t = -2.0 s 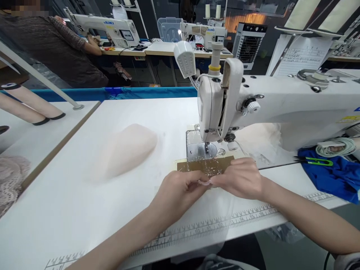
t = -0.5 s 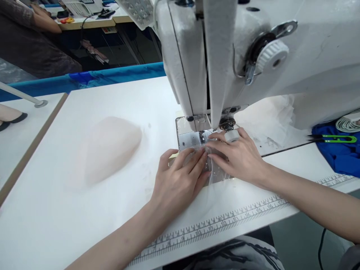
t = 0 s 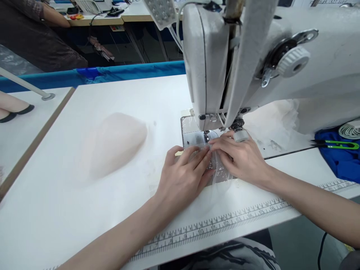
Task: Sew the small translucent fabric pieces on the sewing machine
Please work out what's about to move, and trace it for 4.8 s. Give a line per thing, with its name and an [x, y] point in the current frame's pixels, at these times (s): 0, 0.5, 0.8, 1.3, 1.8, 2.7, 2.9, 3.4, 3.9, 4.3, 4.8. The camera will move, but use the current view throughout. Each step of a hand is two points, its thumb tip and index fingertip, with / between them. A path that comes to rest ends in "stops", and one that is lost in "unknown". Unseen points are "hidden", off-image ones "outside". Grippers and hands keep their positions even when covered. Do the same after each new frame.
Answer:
small translucent fabric piece: [217, 168] [216, 168] [217, 168] [218, 167] [218, 164] [213, 163] [214, 159] [213, 147] [212, 162] [216, 167] [213, 162]
left hand: [212, 167]/[216, 153] [211, 166]/[217, 152] [211, 165]/[215, 151] [211, 163]/[214, 149] [212, 163]/[213, 149] [212, 198]/[210, 177] [197, 176]/[204, 177] [205, 151]/[203, 159] [210, 164]/[205, 171] [209, 182]/[218, 170] [208, 178]/[217, 165]
right hand: [222, 151]/[212, 149] [227, 150]/[212, 148] [226, 148]/[213, 144] [225, 146]/[215, 144] [225, 146]/[214, 143] [230, 171]/[222, 166] [228, 163]/[233, 171] [227, 142]/[217, 141] [223, 157]/[222, 162] [226, 161]/[226, 172] [226, 159]/[224, 168]

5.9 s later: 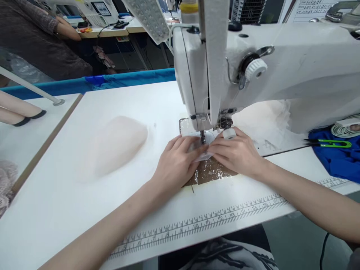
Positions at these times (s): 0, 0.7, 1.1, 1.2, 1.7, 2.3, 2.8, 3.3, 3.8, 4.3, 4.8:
small translucent fabric piece: [205, 150] [208, 155] [207, 152] [206, 150] [205, 145] [205, 143] [203, 142] [203, 140] [203, 155] [207, 157] [209, 157]
left hand: [202, 155]/[208, 146] [202, 166]/[209, 157] [201, 163]/[211, 153] [201, 160]/[211, 150] [198, 157]/[210, 150] [198, 154]/[208, 148] [198, 151]/[207, 144] [201, 153]/[204, 141] [195, 152]/[200, 148] [202, 158]/[206, 147] [205, 162]/[207, 147]
right hand: [212, 148]/[209, 151] [215, 151]/[213, 158] [215, 149]/[213, 155] [215, 147]/[212, 153] [215, 146]/[210, 152] [216, 144]/[210, 150] [215, 143]/[211, 147] [217, 142]/[210, 146] [215, 152]/[206, 155] [222, 151]/[211, 149] [220, 148]/[210, 147]

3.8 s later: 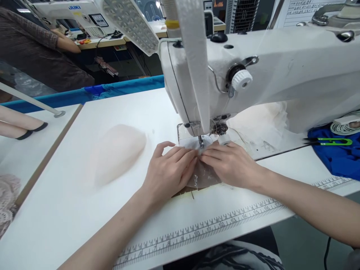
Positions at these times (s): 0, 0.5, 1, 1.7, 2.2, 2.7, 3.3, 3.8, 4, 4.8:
small translucent fabric piece: [201, 160] [205, 162] [207, 163] [207, 162] [205, 159] [207, 163] [205, 158] [205, 154] [204, 154] [203, 150]
left hand: [193, 159]/[198, 154] [201, 164]/[205, 152] [204, 167]/[205, 152] [208, 179]/[208, 158] [202, 171]/[207, 162] [201, 176]/[208, 162] [201, 171]/[207, 159] [198, 171]/[207, 160] [198, 170]/[206, 159] [200, 169]/[205, 157]
right hand: [213, 157]/[205, 161] [220, 155]/[209, 154] [218, 153]/[209, 152] [219, 155]/[209, 155] [215, 164]/[210, 162] [216, 162]/[215, 169] [216, 161]/[213, 166] [217, 159]/[211, 163] [217, 159]/[211, 163] [216, 160]/[208, 158]

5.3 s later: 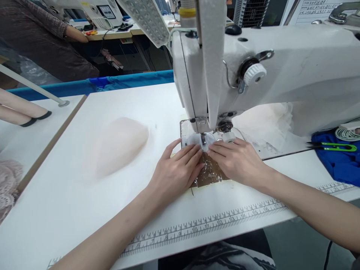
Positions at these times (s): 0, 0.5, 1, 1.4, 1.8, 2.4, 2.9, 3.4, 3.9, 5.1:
small translucent fabric piece: [205, 146] [204, 142] [204, 142] [204, 144] [197, 173] [190, 167] [191, 167] [193, 172] [193, 172] [201, 176]
left hand: [202, 164]/[205, 152] [202, 157]/[205, 144] [201, 154]/[200, 138] [203, 173]/[215, 164] [194, 158]/[193, 162] [181, 143]/[181, 152] [180, 144]/[184, 146] [186, 162]/[198, 162] [198, 157]/[189, 159] [195, 165]/[202, 163]
right hand: [219, 154]/[210, 152] [219, 149]/[208, 147] [225, 145]/[216, 144] [227, 145]/[216, 144] [204, 171]/[209, 165] [208, 172]/[209, 177] [207, 164]/[205, 155] [207, 160]/[207, 158] [202, 175]/[206, 161] [208, 165]/[203, 166]

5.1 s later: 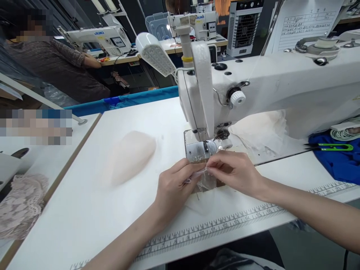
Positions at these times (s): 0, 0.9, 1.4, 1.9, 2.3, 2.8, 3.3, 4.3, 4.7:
small translucent fabric piece: [205, 180] [201, 179] [201, 183] [211, 172] [210, 167] [209, 167] [210, 165] [206, 169] [205, 157]
left hand: [199, 170]/[205, 168] [203, 173]/[202, 174] [209, 178]/[210, 180] [206, 174]/[209, 164] [210, 173]/[213, 162] [208, 167]/[212, 156] [209, 167]/[213, 156] [204, 183]/[205, 173] [201, 158]/[207, 159]
right hand: [210, 169]/[206, 171] [211, 173]/[206, 176] [213, 175]/[214, 180] [213, 161]/[213, 164] [218, 157]/[210, 156] [222, 159]/[212, 154] [223, 158]/[214, 155] [220, 161]/[215, 165] [216, 153]/[212, 154]

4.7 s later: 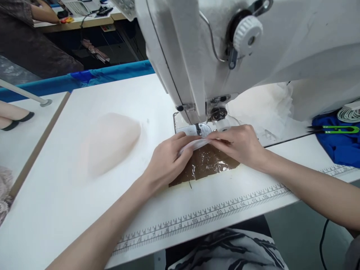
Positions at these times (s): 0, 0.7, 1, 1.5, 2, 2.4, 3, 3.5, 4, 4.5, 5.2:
small translucent fabric piece: [197, 143] [202, 155] [203, 152] [200, 143] [200, 144] [200, 143] [198, 141] [199, 138] [203, 152] [201, 145] [202, 143]
left hand: [192, 145]/[199, 145] [199, 161]/[206, 153] [198, 162]/[207, 153] [194, 152]/[204, 143] [190, 154]/[201, 145] [191, 152]/[201, 144] [192, 149]/[201, 141] [191, 147]/[202, 139] [201, 158]/[195, 144] [184, 147]/[199, 142] [190, 155]/[204, 144]
right hand: [210, 138]/[205, 140] [214, 147]/[213, 154] [214, 146]/[212, 153] [210, 140]/[207, 143] [208, 146]/[205, 145] [207, 145]/[205, 142] [207, 144]/[204, 140] [206, 143]/[204, 139] [220, 138]/[209, 142] [212, 148]/[206, 146] [207, 140]/[205, 134]

